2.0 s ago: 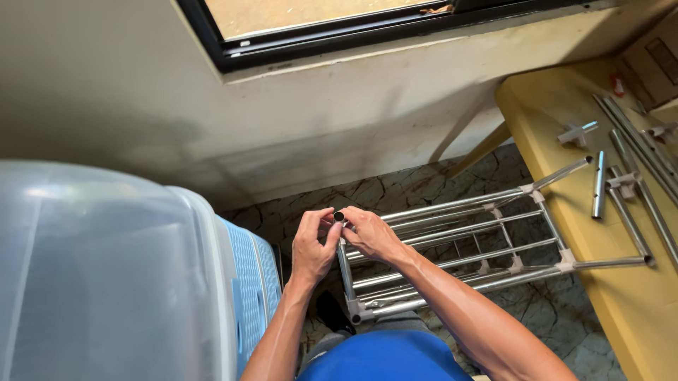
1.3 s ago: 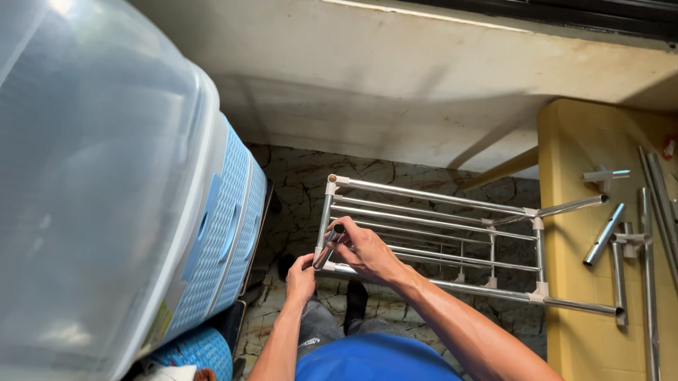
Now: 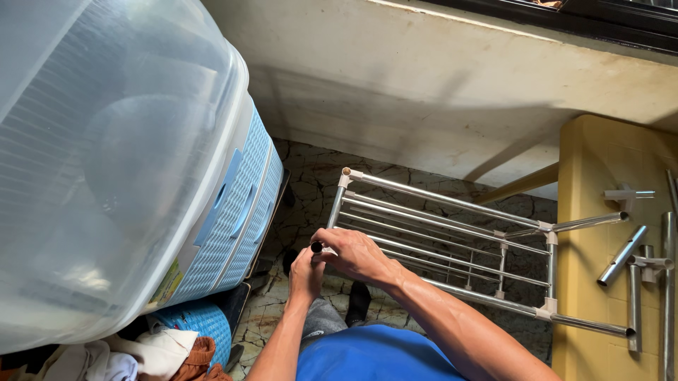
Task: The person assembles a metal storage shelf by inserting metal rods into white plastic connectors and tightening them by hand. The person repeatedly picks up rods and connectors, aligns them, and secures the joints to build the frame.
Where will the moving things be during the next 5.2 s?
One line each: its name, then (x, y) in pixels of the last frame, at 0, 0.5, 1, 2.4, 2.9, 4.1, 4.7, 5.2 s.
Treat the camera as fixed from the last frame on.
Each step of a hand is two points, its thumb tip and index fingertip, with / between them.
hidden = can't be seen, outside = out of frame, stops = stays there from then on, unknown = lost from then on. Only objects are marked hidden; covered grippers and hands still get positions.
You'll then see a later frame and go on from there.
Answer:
right hand: (317, 261)/(317, 243) (314, 265)/(307, 242) (314, 263)/(315, 245) (314, 264)/(301, 242) (315, 258)/(311, 240) (322, 256)/(314, 234) (316, 259)/(314, 243) (314, 260)/(314, 246)

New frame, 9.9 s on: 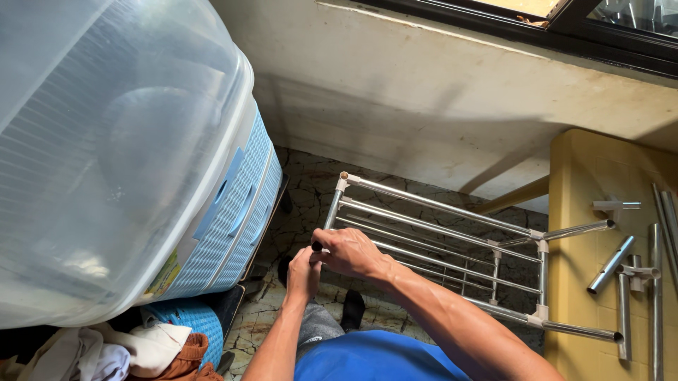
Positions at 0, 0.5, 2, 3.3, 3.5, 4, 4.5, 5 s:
short metal tube: (317, 248) (317, 250) (316, 251) (313, 252) (316, 251) (313, 257) stops
left hand: (320, 259)/(322, 248) (313, 256)/(319, 247) (320, 258)/(324, 250) (320, 253)/(311, 250) (316, 259)/(316, 251) (318, 256)/(315, 253) (319, 261)/(309, 254) (317, 261)/(314, 250)
right hand: (314, 259)/(322, 246) (313, 260)/(324, 246) (312, 259)/(317, 247) (312, 262)/(312, 250) (313, 264)/(320, 247) (316, 260)/(310, 250) (318, 268)/(304, 252) (316, 264)/(313, 251)

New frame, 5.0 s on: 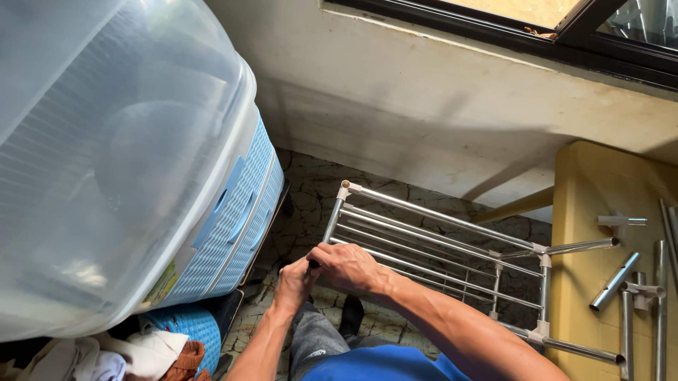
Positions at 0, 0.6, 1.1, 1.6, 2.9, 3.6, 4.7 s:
metal shelf frame: (439, 261) (438, 265) (440, 263) (439, 262) (441, 258) (447, 268) (445, 283)
left hand: (319, 268)/(317, 257) (320, 267)/(313, 257) (316, 271)/(316, 253) (322, 262)/(310, 252) (321, 272)/(312, 257) (350, 289)/(345, 276) (421, 302)/(417, 283)
right hand: (318, 272)/(315, 259) (317, 273)/(306, 257) (314, 275)/(313, 256) (320, 274)/(308, 249) (349, 269)/(346, 241) (404, 291)/(408, 271) (494, 329)/(495, 318)

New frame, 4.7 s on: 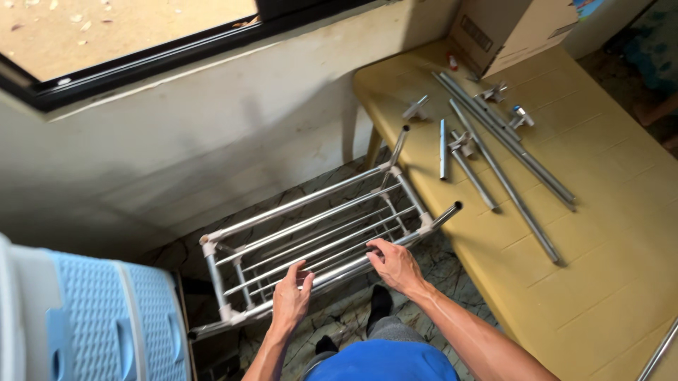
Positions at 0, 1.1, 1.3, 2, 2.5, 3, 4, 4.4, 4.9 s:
metal shelf frame: (318, 246) (306, 232) (308, 232) (290, 234) (291, 232) (289, 230) stops
short metal tube: (445, 217) (439, 201) (440, 200) (417, 192) stops
left hand: (312, 275)/(304, 261) (388, 243)/(388, 225) (384, 243)/(382, 238) (373, 230)/(383, 214) (376, 230)/(385, 215) (374, 230)/(384, 213) (390, 224)/(399, 203) (384, 227)/(401, 204) (382, 231)/(397, 209)
right hand: (369, 254)/(369, 244) (433, 190)/(433, 197) (434, 189)/(434, 200) (414, 173)/(411, 194) (414, 195)/(421, 181) (420, 195)/(422, 185) (413, 195)/(426, 189) stops

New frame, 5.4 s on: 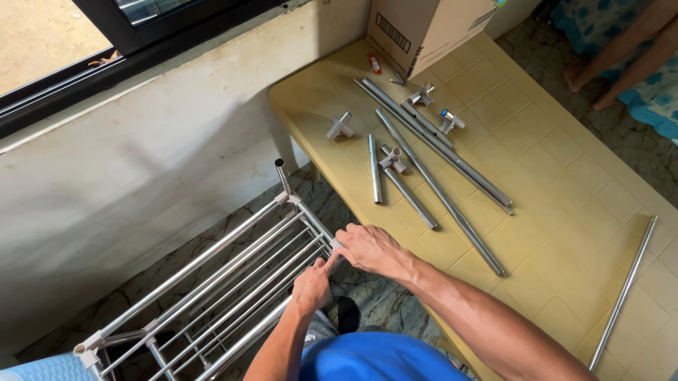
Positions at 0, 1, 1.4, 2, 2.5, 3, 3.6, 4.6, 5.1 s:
metal shelf frame: (214, 304) (214, 306) (213, 293) (220, 290) stops
left hand: (324, 278)/(335, 250) (324, 269)/(328, 252) (274, 252)/(271, 236) (261, 247)/(261, 251) (266, 245)/(262, 246) (268, 244)/(262, 248) (268, 244)/(266, 247) stops
right hand: (338, 250)/(347, 242) (337, 251)/(351, 245) (318, 271)/(319, 257) (311, 237)/(320, 215) (312, 238)/(312, 207) (316, 237)/(318, 206) stops

